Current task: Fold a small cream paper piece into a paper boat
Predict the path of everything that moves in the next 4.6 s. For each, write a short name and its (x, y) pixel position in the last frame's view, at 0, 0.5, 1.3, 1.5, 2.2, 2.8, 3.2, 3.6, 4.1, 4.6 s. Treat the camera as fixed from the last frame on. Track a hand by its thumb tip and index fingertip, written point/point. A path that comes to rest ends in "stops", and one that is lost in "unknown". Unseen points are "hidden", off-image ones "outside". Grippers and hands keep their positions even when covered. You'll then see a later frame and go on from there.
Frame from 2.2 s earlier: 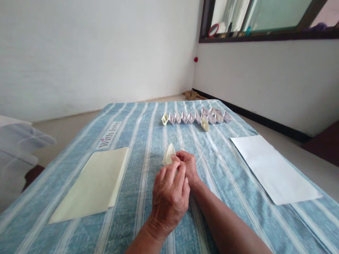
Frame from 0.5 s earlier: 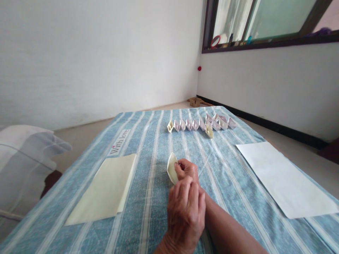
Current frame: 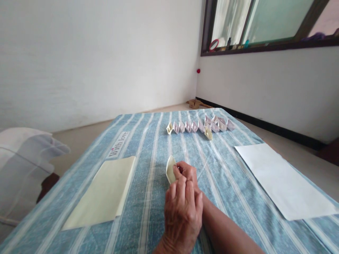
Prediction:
small folded cream paper: (171, 171) (171, 171) (171, 171) (172, 171) (172, 172) (175, 174) (174, 175) (170, 173) (165, 175) (166, 178)
left hand: (196, 193)/(197, 187) (199, 196)/(198, 192) (198, 197)/(197, 189) (200, 199)/(201, 191) (202, 202)/(203, 200) (162, 183)/(172, 170) (165, 183)/(172, 177) (165, 183)/(167, 184) (164, 181)/(164, 184) (165, 181)/(164, 184)

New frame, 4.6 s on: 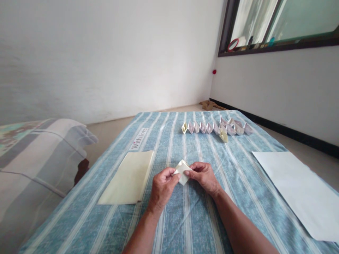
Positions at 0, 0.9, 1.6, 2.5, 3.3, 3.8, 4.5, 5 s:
small folded cream paper: (182, 172) (183, 174) (183, 174) (185, 176) (186, 174) (188, 174) (188, 178) (189, 175)
left hand: (181, 174)/(180, 177) (180, 173)/(175, 163) (180, 173)/(175, 164) (182, 175)/(178, 164) (182, 174)/(178, 166) (181, 176)/(180, 177) (181, 181)/(179, 186) (179, 177)/(176, 179)
right hand: (185, 173)/(190, 175) (185, 172)/(191, 169) (184, 173)/(188, 171) (186, 168)/(187, 171) (189, 165)/(189, 169) (190, 166)/(191, 169) (187, 170)/(189, 173) (190, 166)/(192, 170)

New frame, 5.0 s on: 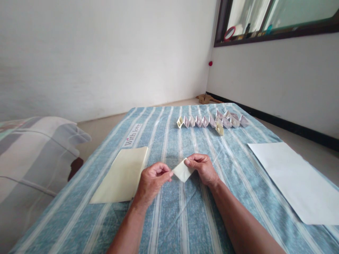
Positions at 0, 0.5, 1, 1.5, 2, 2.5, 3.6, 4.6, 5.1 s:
small folded cream paper: (183, 170) (182, 171) (182, 170) (182, 170) (181, 172) (177, 183) (175, 182) (170, 184) (169, 186)
left hand: (173, 173)/(170, 175) (182, 179)/(184, 175) (180, 171)/(179, 177) (175, 168)/(175, 177) (175, 169)/(174, 170) (179, 173)/(177, 179) (178, 175)/(176, 180) (174, 176)/(172, 180) (174, 179)/(174, 182)
right hand: (185, 161)/(186, 165) (184, 163)/(185, 166) (184, 162)/(185, 164) (184, 161)/(185, 164) (183, 162)/(185, 166) (175, 172)/(178, 174) (178, 167)/(179, 175) (178, 181)/(181, 180) (179, 184)/(182, 183)

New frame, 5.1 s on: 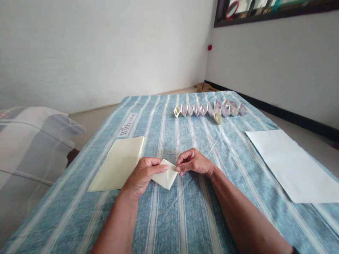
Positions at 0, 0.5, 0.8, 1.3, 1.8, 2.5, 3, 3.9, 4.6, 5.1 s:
small folded cream paper: (165, 174) (165, 176) (166, 177) (165, 176) (163, 169) (164, 164) (165, 163) (166, 164) stops
left hand: (170, 167)/(170, 170) (170, 170)/(168, 174) (171, 171)/(168, 176) (170, 169)/(168, 174) (166, 163)/(166, 165) (166, 159)/(164, 163) (166, 159)/(162, 165) (169, 158)/(169, 158) (172, 161)/(171, 159) (170, 158)/(171, 157)
right hand: (175, 171)/(178, 171) (175, 178)/(178, 174) (174, 178)/(179, 176) (173, 177)/(179, 174) (176, 166)/(177, 162) (171, 161)/(174, 162) (171, 159)/(175, 163) (169, 161)/(175, 163) (170, 159)/(175, 165) (172, 159)/(178, 165)

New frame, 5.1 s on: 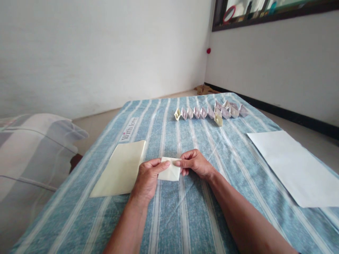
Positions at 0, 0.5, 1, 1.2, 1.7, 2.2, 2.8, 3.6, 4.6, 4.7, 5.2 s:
small folded cream paper: (169, 169) (169, 169) (169, 167) (166, 166) (165, 164) (168, 165) (170, 167) (176, 166) (174, 166) stops
left hand: (172, 162)/(173, 161) (171, 162)/(172, 161) (171, 161)/(170, 161) (167, 160)/(166, 160) (167, 158)/(165, 160) (170, 160)/(169, 160) (171, 161)/(171, 161) (171, 159)/(171, 165) (167, 164)/(170, 164) (172, 168)/(175, 164) (183, 185)/(181, 169)
right hand: (174, 164)/(180, 169) (175, 160)/(180, 171) (172, 166)/(180, 174) (172, 171)/(177, 174) (172, 169)/(177, 173) (174, 160)/(180, 170) (175, 157)/(180, 166) (180, 156)/(185, 163) (188, 148)/(190, 155) stops

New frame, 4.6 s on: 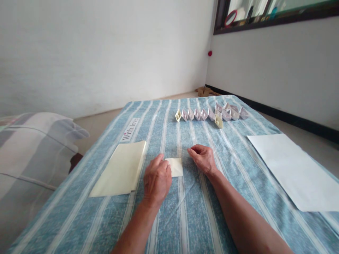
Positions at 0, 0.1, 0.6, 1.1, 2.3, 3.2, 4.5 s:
left hand: (167, 165)/(170, 165) (173, 169)/(176, 165) (183, 186)/(181, 170) (184, 189)/(182, 172) (186, 193)/(184, 172) (187, 192)/(184, 172) (167, 171)/(173, 162)
right hand: (188, 149)/(190, 156) (189, 149)/(190, 155) (187, 150)/(188, 156) (183, 165)/(177, 162) (183, 165)/(179, 168) (181, 161)/(178, 165) (191, 156)/(191, 157)

